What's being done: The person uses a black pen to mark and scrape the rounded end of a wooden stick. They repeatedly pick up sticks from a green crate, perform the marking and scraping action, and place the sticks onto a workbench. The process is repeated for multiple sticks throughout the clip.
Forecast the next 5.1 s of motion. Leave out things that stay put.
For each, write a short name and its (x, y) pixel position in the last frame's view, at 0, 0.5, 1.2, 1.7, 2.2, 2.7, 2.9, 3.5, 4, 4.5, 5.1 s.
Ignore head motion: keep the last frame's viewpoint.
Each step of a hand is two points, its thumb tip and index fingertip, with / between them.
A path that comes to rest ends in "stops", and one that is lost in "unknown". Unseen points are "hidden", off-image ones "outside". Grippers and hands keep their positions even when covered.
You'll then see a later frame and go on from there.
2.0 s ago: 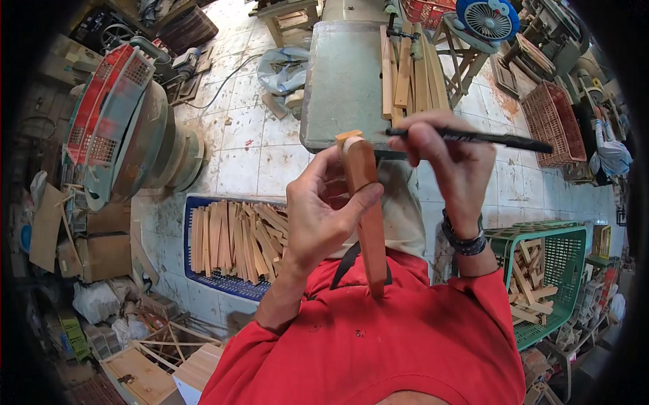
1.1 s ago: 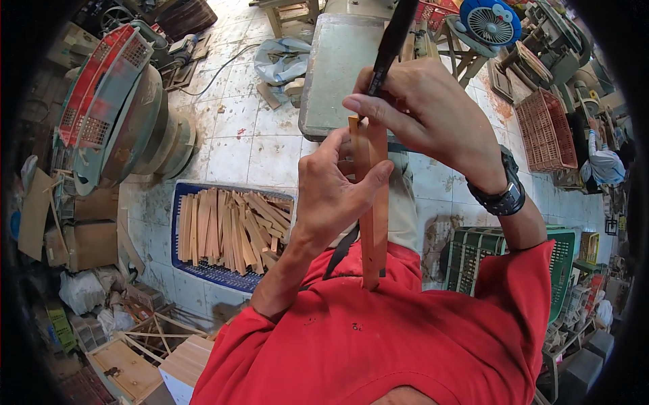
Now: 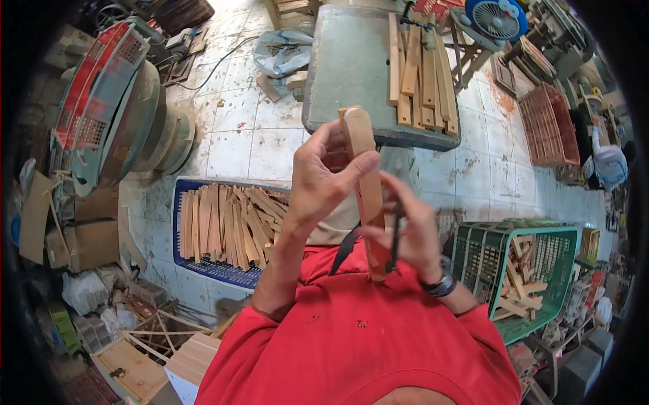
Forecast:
black pen: (396, 235) (403, 170) (374, 205) (431, 196) (421, 208) (407, 91) (363, 81) (410, 155) (389, 184) (399, 199) (399, 213)
thick round-ended wooden stick: (368, 190) (381, 122) (365, 74) (365, 74) (365, 74) (365, 74) (361, 67) (377, 99) (359, 124) (364, 155) (366, 175)
long flat wooden slat: (359, 192) (350, 196) (321, 134) (372, 137) (376, 141) (305, 144) (278, 159) (305, 135) (356, 147) (358, 167) (358, 186)
left hand: (374, 155)/(359, 125) (332, 140)/(342, 126) (291, 87)/(298, 83) (341, 68)/(347, 70) (320, 88)/(285, 76) (300, 113)/(320, 99) (255, 114)/(274, 97) (284, 89)/(274, 69) (334, 92)/(328, 65) (354, 112)/(339, 72) (359, 121)/(346, 92)
right hand: (367, 213)/(381, 179) (380, 146)/(393, 108) (348, 184)/(358, 149) (429, 179)/(404, 162) (402, 200)/(413, 173) (382, 80)/(397, 49) (363, 82)/(363, 55) (391, 136)/(396, 112) (362, 177)/(379, 135) (365, 196)/(379, 152) (366, 196)/(370, 162)

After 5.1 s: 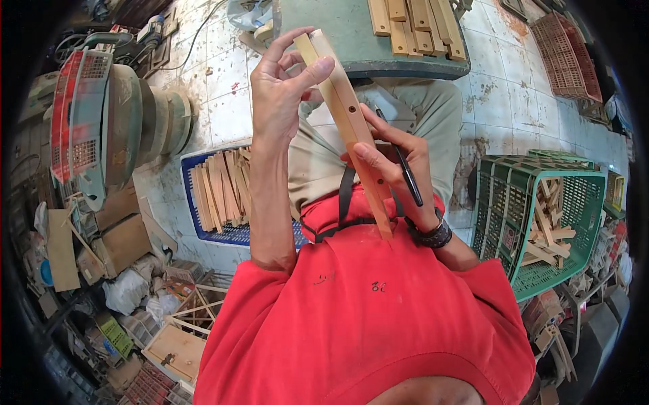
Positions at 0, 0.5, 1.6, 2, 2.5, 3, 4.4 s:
black pen: (402, 162) (401, 165) (419, 195) (415, 192) (411, 188) (411, 186) (417, 181)
thick round-ended wooden stick: (356, 122) (357, 118) (337, 136) (340, 138) (342, 138) (343, 138) (365, 118)
long flat wooden slat: (348, 137) (349, 135) (330, 144) (333, 145) (332, 139) (334, 139) (359, 123)
left hand: (332, 60)/(312, 30) (334, 60)/(316, 26) (275, 90)/(269, 39) (284, 90)/(269, 23) (283, 95)/(300, 1) (290, 103)/(308, 0) (368, 90)/(359, 48)
right hand: (359, 147)/(360, 105) (359, 150)/(365, 108) (359, 177)/(339, 145) (362, 181)/(344, 147) (363, 187)/(347, 150) (364, 187)/(348, 149) (374, 166)/(362, 131)

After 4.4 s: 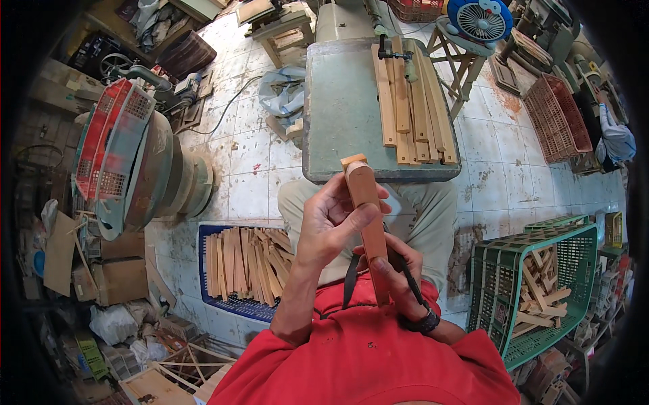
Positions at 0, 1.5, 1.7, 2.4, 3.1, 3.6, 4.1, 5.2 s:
black pen: (407, 271) (449, 238) (472, 191) (462, 173) (476, 150) (419, 119) (411, 116) (407, 271)
thick round-ended wooden stick: (370, 225) (376, 235) (381, 238) (381, 239) (386, 235) (388, 243) (388, 244) (369, 232)
long flat wooden slat: (366, 229) (373, 235) (378, 238) (377, 241) (376, 239) (376, 245) (375, 246) (367, 240)
left hand: (374, 208)/(370, 171) (383, 208)/(377, 177) (386, 210)/(383, 183) (389, 212)/(386, 180) (393, 198)/(384, 177) (398, 198)/(383, 190) (397, 199)/(380, 193) (371, 189)/(371, 171)
right hand: (375, 260)/(368, 233) (438, 215)/(435, 178) (438, 177)/(418, 168) (414, 169)/(404, 166) (414, 149)/(409, 145) (367, 153)/(390, 155) (361, 157)/(387, 158) (383, 250)/(391, 227)

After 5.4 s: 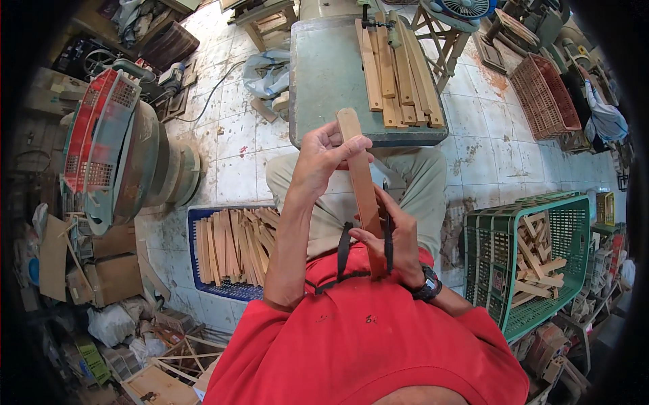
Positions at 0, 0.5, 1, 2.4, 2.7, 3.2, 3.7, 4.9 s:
black pen: (388, 238) (384, 235) (416, 198) (471, 210) (517, 214) (514, 230) (478, 220) (431, 163)
thick round-ended wooden stick: (363, 186) (367, 183) (399, 160) (487, 180) (544, 202) (542, 218) (464, 176) (332, 99)
long flat wooden slat: (361, 195) (365, 193) (365, 175) (317, 120) (302, 100) (312, 99) (321, 101) (435, 106)
left hand: (363, 140)/(361, 128) (367, 136)/(366, 127) (350, 127)/(354, 119) (323, 76)/(321, 81) (321, 66)/(306, 62) (330, 67)/(314, 63) (332, 88)/(314, 77) (408, 149)/(411, 134)
right hand: (352, 231)/(374, 184) (361, 219)/(379, 181) (402, 191)/(390, 168) (477, 227)/(463, 189) (521, 243)/(521, 200) (515, 261)/(516, 219) (465, 203)/(453, 182) (422, 129)/(432, 114)

